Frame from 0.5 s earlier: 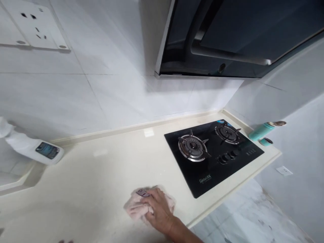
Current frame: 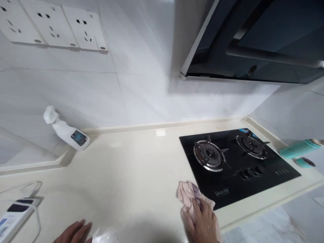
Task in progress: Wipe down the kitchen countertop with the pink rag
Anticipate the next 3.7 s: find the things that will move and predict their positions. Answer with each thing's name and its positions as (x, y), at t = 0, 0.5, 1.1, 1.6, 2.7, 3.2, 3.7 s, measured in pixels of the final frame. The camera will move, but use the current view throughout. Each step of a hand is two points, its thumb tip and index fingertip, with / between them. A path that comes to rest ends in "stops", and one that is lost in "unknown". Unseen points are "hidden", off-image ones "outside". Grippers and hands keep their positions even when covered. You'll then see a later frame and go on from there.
pink rag: (196, 205) (173, 147) (147, 214) (177, 166) (134, 197) (155, 153) (106, 155)
right hand: (187, 214)/(192, 201) (165, 147)/(170, 141) (144, 240)/(135, 222) (169, 169)/(173, 160) (175, 185)/(180, 172) unknown

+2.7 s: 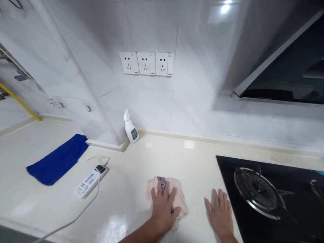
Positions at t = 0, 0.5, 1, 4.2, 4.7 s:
pink rag: (166, 196) (189, 162) (149, 150) (93, 238) (153, 177)
left hand: (179, 212)/(176, 190) (202, 169)/(197, 157) (156, 151)/(152, 144) (104, 234)/(105, 216) (168, 182)/(162, 168)

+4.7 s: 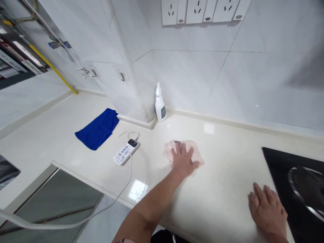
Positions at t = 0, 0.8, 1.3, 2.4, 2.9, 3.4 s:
pink rag: (183, 156) (137, 196) (203, 226) (201, 216) outside outside
left hand: (199, 163)/(192, 149) (148, 201)/(145, 187) outside/(223, 235) outside/(215, 218) outside (218, 227)/(222, 221)
right hand: (252, 195)/(255, 185) (253, 194)/(254, 184) (252, 193)/(254, 183) (216, 224)/(218, 211) outside outside

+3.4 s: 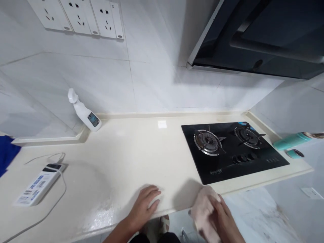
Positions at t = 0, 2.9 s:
pink rag: (206, 213) (128, 154)
left hand: (157, 200)/(161, 193) (112, 183)/(114, 171)
right hand: (212, 199)/(207, 196) (114, 166)/(112, 159)

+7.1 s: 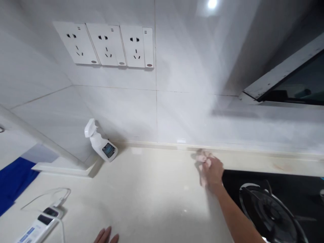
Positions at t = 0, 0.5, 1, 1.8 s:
pink rag: (205, 167) (190, 163) (136, 168) (204, 169)
right hand: (207, 163)/(207, 159) (179, 157)/(184, 156) (121, 174)/(121, 166) (189, 165)/(193, 160)

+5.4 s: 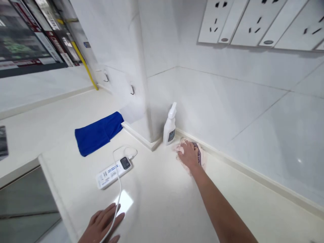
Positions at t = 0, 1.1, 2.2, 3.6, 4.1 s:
pink rag: (191, 154) (205, 174) (118, 242) outside outside
right hand: (180, 152)/(180, 146) (192, 173)/(192, 163) outside/(88, 225) outside outside

